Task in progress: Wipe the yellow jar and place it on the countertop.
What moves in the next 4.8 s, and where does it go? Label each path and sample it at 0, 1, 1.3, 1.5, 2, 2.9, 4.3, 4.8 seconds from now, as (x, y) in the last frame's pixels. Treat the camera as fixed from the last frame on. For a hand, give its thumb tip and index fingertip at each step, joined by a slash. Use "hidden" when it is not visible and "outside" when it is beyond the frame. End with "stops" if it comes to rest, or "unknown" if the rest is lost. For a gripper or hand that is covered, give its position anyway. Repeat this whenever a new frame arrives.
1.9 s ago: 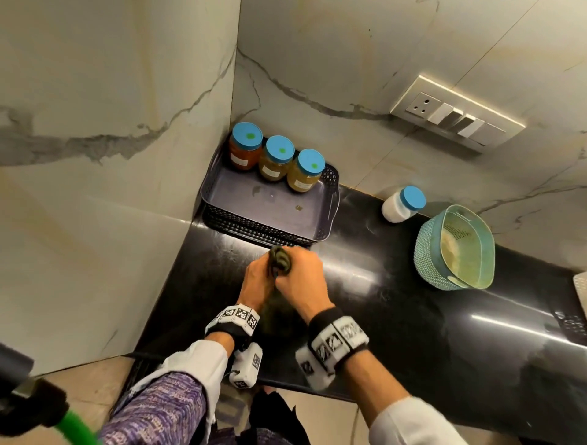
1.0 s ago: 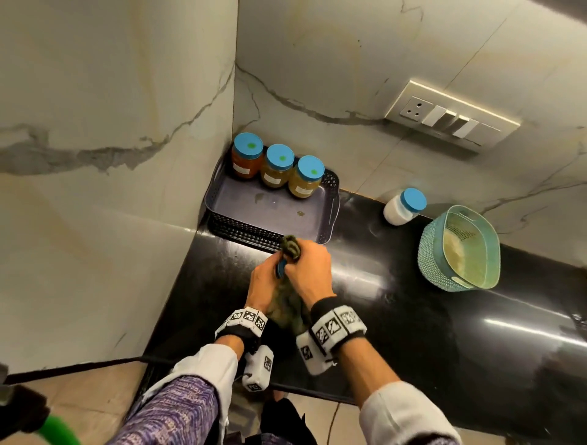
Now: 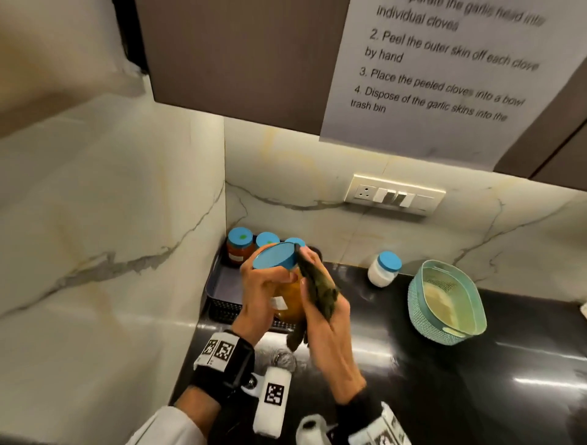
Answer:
orange-yellow jar with blue lid: (283, 281) (303, 272) (293, 279) (284, 279) (292, 270) (297, 278) (298, 258) (303, 263)
dark green cloth: (317, 290) (337, 267) (330, 262) (315, 288) (329, 244) (337, 259) (330, 266) (348, 260)
left hand: (291, 275)/(289, 253) (297, 263)/(288, 247) (305, 252)/(308, 243) (299, 249)/(300, 241) (303, 242)/(298, 232) (313, 240)/(315, 237) (307, 205)/(306, 219) (306, 235)/(315, 226)
right hand: (303, 282)/(301, 257) (301, 270)/(314, 238) (298, 261)/(305, 242) (292, 279)/(298, 246) (307, 235)/(298, 225) (299, 258)/(311, 238) (299, 262)/(317, 222) (291, 271)/(320, 225)

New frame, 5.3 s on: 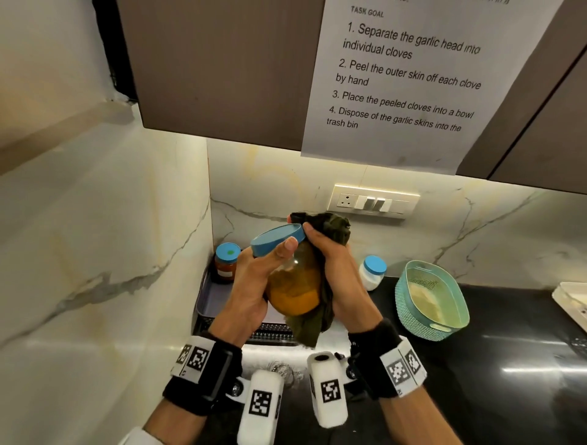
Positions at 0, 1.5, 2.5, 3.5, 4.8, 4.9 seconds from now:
orange-yellow jar with blue lid: (290, 272) (283, 270) (283, 276) (273, 271) (276, 265) (273, 269)
dark green cloth: (325, 252) (326, 255) (314, 276) (300, 276) (307, 276) (300, 285)
left hand: (296, 246)/(293, 234) (276, 249)/(295, 240) (291, 239)/(293, 237) (287, 236)/(288, 232) (297, 246)/(284, 230) (293, 246)/(281, 232)
right hand: (303, 226)/(292, 223) (290, 275)/(295, 237) (277, 284)/(300, 233) (269, 277)/(293, 224) (266, 289)/(297, 226) (264, 289)/(294, 229)

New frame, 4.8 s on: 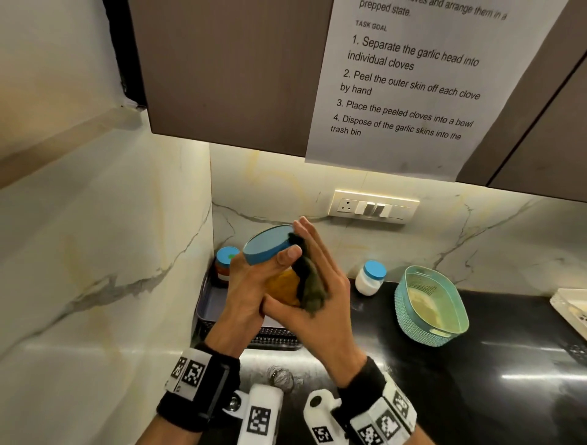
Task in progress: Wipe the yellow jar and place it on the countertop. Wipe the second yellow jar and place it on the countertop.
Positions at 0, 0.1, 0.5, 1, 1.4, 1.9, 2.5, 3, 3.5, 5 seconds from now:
orange-yellow jar with blue lid: (280, 269) (276, 273) (280, 276) (289, 265) (283, 268) (293, 277) (271, 267) (284, 270) (271, 256) (386, 324)
dark green cloth: (310, 280) (303, 288) (308, 285) (321, 273) (315, 279) (333, 262) (297, 276) (321, 263) (303, 295) (400, 355)
left hand: (301, 250)/(287, 235) (297, 250)/(284, 237) (295, 247)/(282, 241) (300, 256)/(298, 236) (303, 255)/(286, 235) (301, 245)/(296, 237) (289, 239)/(280, 234) (294, 238)/(287, 229) (285, 233)/(266, 234) (412, 329)/(384, 296)
right hand: (269, 292)/(300, 231) (267, 293)/(297, 233) (269, 295)/(299, 237) (270, 292)/(305, 227) (275, 294)/(299, 231) (294, 291)/(296, 241) (260, 290)/(285, 225) (267, 282)/(289, 229) (279, 284)/(294, 249) (412, 317)/(390, 315)

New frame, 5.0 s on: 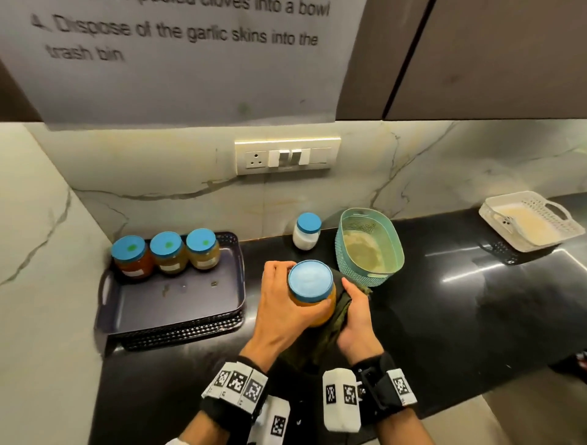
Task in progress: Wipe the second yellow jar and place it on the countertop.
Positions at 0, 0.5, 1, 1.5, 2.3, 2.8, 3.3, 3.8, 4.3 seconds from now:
orange-yellow jar with blue lid: (312, 294) (320, 255) stops
dull yellow jar with blue lid: (203, 250) (203, 250) (203, 250) (203, 250) (214, 241) (208, 362) (204, 364) (201, 369) (204, 371)
dark green cloth: (330, 321) (371, 281) (369, 273) (302, 277) (275, 299) (226, 341) (211, 357) (208, 388) (208, 373)
left hand: (330, 304)/(301, 268) (339, 261)/(317, 245) (336, 253)/(312, 240) (252, 270)/(248, 259) (228, 253)/(208, 226) (223, 374)/(201, 347) (222, 377)/(204, 347) (215, 371)/(203, 349) (214, 377)/(204, 352)
right hand: (339, 278)/(318, 279) (377, 247)/(367, 249) (367, 244)/(363, 242) (298, 252)/(296, 248) (277, 270)/(278, 266) (228, 355)/(208, 327) (217, 370)/(205, 357) (211, 361)/(211, 356) (213, 391)/(206, 380)

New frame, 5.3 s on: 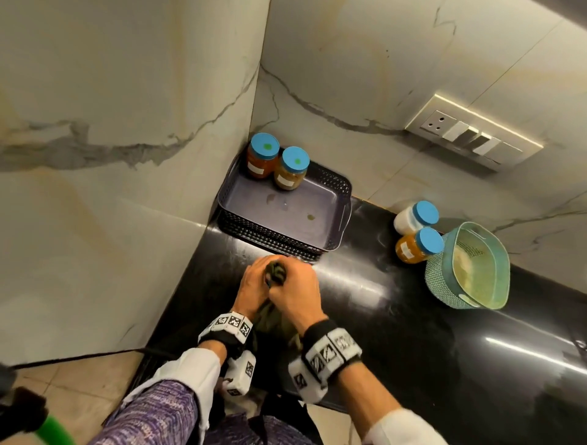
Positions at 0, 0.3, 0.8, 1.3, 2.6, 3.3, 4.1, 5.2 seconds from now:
dull yellow jar with blue lid: (283, 278) (283, 276) (281, 267) (320, 245) (322, 244) (308, 219) (316, 231) (327, 219)
dark green cloth: (275, 277) (282, 291) (336, 299) (365, 244) (376, 228) (341, 236) (367, 230) (366, 231)
left hand: (282, 278)/(286, 267) (286, 283)/(287, 264) (299, 275)/(282, 244) (337, 249)/(331, 205) (341, 238)/(329, 195) (330, 200)/(314, 173) (340, 206)/(336, 181) (368, 206)/(331, 167)
right hand: (274, 288)/(273, 278) (281, 307)/(278, 293) (352, 260)/(348, 257) (355, 216)/(344, 204) (363, 212)/(348, 195) (308, 243)/(346, 185) (301, 242)/(339, 185) (307, 241)/(355, 175)

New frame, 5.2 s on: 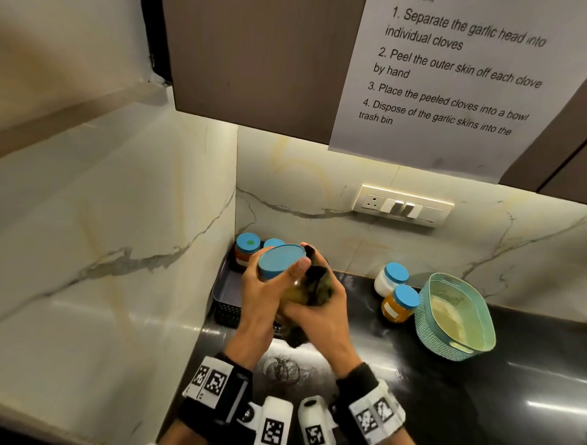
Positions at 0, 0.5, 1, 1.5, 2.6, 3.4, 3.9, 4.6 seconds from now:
dull yellow jar with blue lid: (288, 283) (287, 282) (278, 280) (292, 284) (288, 280) (295, 265) (288, 270) (308, 292)
dark green cloth: (318, 286) (316, 293) (299, 295) (328, 282) (312, 292) (323, 281) (318, 293) (347, 288)
left hand: (309, 267)/(288, 247) (315, 271)/(299, 251) (301, 271)/(284, 245) (308, 278)/(300, 245) (301, 256)/(288, 250) (308, 252)/(298, 236) (308, 253)/(292, 238) (322, 258)/(318, 252)
right hand: (278, 303)/(301, 249) (275, 306)/(307, 247) (265, 300)/(303, 246) (287, 307)/(301, 247) (273, 307)/(307, 251) (284, 293)/(316, 240) (297, 290)/(310, 247) (301, 294)/(318, 253)

